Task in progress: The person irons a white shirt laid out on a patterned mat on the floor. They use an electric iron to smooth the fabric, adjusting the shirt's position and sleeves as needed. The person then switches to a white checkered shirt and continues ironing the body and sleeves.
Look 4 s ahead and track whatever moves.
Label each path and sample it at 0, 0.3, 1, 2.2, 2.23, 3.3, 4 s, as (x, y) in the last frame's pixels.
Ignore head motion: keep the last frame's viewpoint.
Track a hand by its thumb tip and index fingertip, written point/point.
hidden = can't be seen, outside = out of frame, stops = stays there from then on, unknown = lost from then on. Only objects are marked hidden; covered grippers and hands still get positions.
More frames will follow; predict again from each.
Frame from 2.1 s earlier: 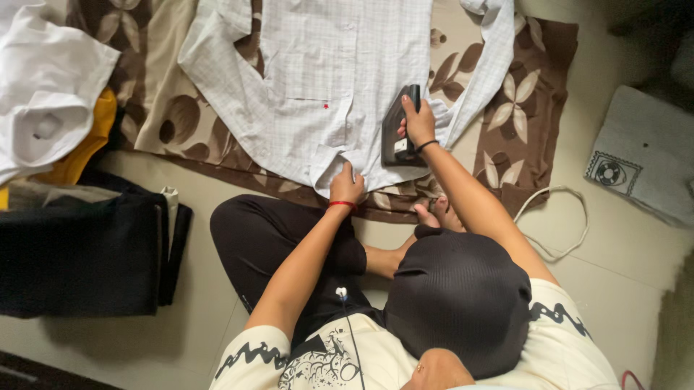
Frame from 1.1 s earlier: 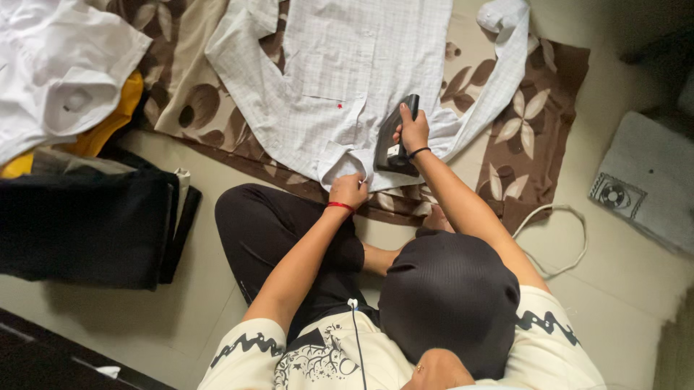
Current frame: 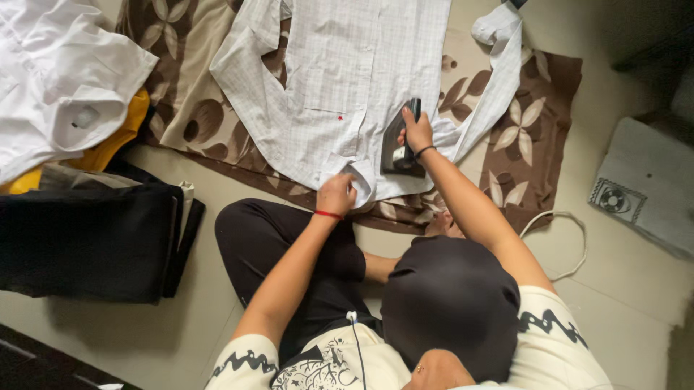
black electric iron: (403, 140) (399, 159) (394, 111) (382, 103) (382, 104) (370, 110) (376, 103)
left hand: (353, 187)/(355, 178) (355, 166)/(362, 161) (346, 166)/(358, 161) (354, 161)/(348, 158) (354, 161)/(348, 158) (339, 127)/(341, 118) (339, 153)/(337, 119)
right hand: (405, 108)/(408, 118) (404, 131)/(407, 142) (401, 81)/(403, 93) (385, 73)/(390, 87) (385, 74)/(390, 87) (364, 84)/(371, 95) (369, 75)/(374, 86)

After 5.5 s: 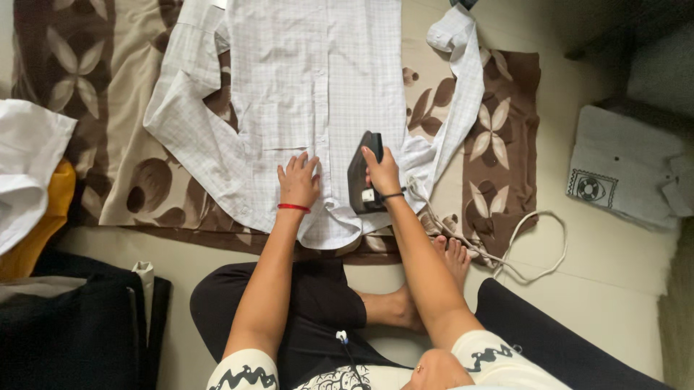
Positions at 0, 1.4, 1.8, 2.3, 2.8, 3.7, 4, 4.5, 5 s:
black electric iron: (368, 174) (386, 167) (389, 146) (401, 150) (395, 141) (386, 160) (388, 163) (383, 192) (381, 182)
white checkered shirt: (319, 100) (319, 100) (319, 100) (319, 90) (317, 97) (321, 100) (326, 96) (325, 95) (334, 99)
left hand: (316, 179)/(316, 159) (325, 178)/(327, 161) (383, 178)/(391, 167) (463, 155)/(453, 136) (456, 165)/(451, 157) (370, 232)/(349, 231) (353, 224)/(346, 216) (351, 224)/(346, 220) (363, 226)/(350, 227)
right hand: (364, 150)/(370, 158) (390, 139)/(391, 149) (388, 118)/(390, 127) (400, 120)/(401, 131) (393, 110)/(395, 123) (381, 132)/(387, 141) (384, 135)/(390, 143) (378, 168)/(384, 174) (379, 153)/(383, 163)

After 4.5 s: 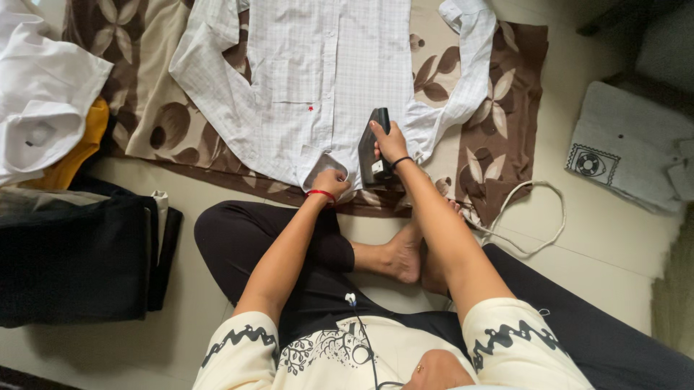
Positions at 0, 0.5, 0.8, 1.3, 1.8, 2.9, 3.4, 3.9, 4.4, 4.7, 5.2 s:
black electric iron: (376, 147) (375, 138) (381, 142) (390, 94) (394, 56) (386, 27) (372, 78) (362, 25) (361, 28) (355, 79) (366, 129)
left hand: (348, 184)/(345, 181) (356, 178)/(344, 180) (337, 123)/(332, 124) (346, 134)/(338, 107) (341, 120)/(329, 95) (328, 110)/(317, 89) (312, 107)/(299, 88) (315, 109)/(299, 88) (308, 108)/(298, 93) (269, 109)/(261, 94) (229, 131)/(209, 123)
right hand: (371, 123)/(378, 131) (373, 109)/(378, 121) (382, 113)/(386, 126) (392, 62)/(396, 76) (393, 23)/(396, 36) outside/(390, 4) (369, 45)/(374, 60) outside/(360, 6) outside/(359, 9) (348, 46)/(354, 60) (357, 99)/(365, 111)

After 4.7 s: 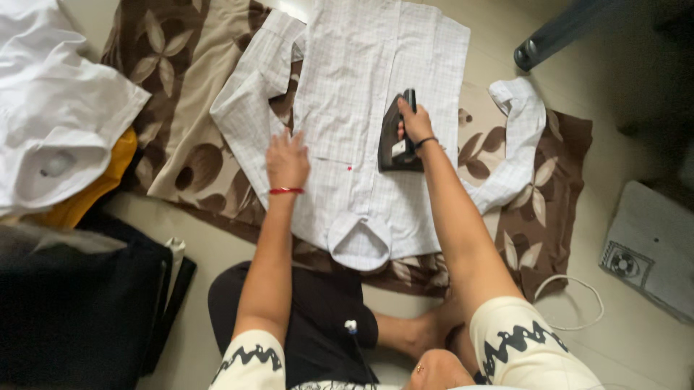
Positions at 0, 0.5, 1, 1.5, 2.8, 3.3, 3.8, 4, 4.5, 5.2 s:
black electric iron: (400, 133) (406, 191) (335, 160) (339, 166) (340, 152) (336, 171) (326, 165) (323, 180) (318, 199) (315, 194)
left hand: (305, 150)/(299, 133) (259, 168)/(237, 154) (257, 172)/(239, 141) (248, 173)/(237, 143) (348, 231)/(347, 233) (303, 200)/(298, 198) (271, 191)/(256, 199) (269, 195)/(263, 198) (267, 198)/(265, 200) (261, 192)/(264, 198)
right hand: (400, 100)/(402, 114) (403, 160)/(408, 171) (342, 123)/(345, 137) (347, 134)/(348, 148) (343, 115)/(346, 127) (337, 138)/(340, 148) (333, 129)/(335, 138) (332, 143)/(334, 152) (327, 165)/(330, 174) (317, 161)/(320, 169)

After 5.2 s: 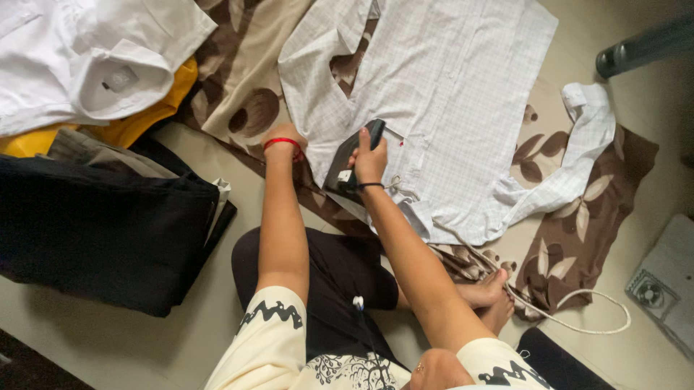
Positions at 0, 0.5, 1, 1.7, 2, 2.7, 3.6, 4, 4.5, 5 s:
black electric iron: (354, 161) (353, 170) (347, 157) (410, 113) (395, 122) (389, 96) (377, 72) (369, 79) (374, 65) (377, 101)
white checkered shirt: (439, 106) (437, 106) (438, 101) (448, 95) (438, 98) (436, 99) (435, 96) (436, 95) (438, 93) (438, 103)
left hand: (299, 148)/(300, 155) (347, 107)/(349, 94) (331, 104)/(333, 97) (356, 101)/(358, 92) (347, 104)/(342, 90) (327, 98)/(321, 93) (331, 94)/(328, 89) (328, 104)/(325, 103) stops
right hand: (364, 128)/(364, 137) (362, 142)/(363, 151) (349, 129)/(350, 138) (427, 71)/(424, 85) (407, 84)/(404, 98) (403, 56)/(401, 71) (387, 26)/(387, 42) (381, 36)/(379, 51) (385, 19)/(386, 36) (384, 63)/(385, 79)

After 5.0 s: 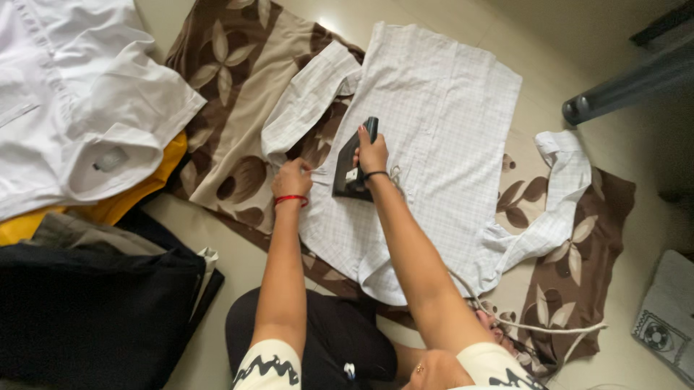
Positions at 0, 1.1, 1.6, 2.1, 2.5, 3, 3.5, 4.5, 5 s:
black electric iron: (357, 161) (397, 136) (375, 188) (384, 136) (388, 113) (341, 172) (434, 199) (544, 189) (544, 189)
left hand: (307, 173)/(307, 169) (308, 171)/(308, 166) (319, 161)/(319, 151) (316, 175)/(327, 165) (307, 153)/(311, 148) (300, 152)/(305, 145) (314, 152)/(318, 146) (323, 164)/(313, 161) (325, 162)/(315, 160)
right hand: (360, 127)/(363, 140) (408, 97)/(407, 112) (382, 155)/(383, 167) (397, 98)/(395, 113) (401, 71)/(397, 87) (332, 139)/(335, 151) (438, 179)/(440, 181) (529, 207)/(547, 213) (464, 214)/(490, 203)

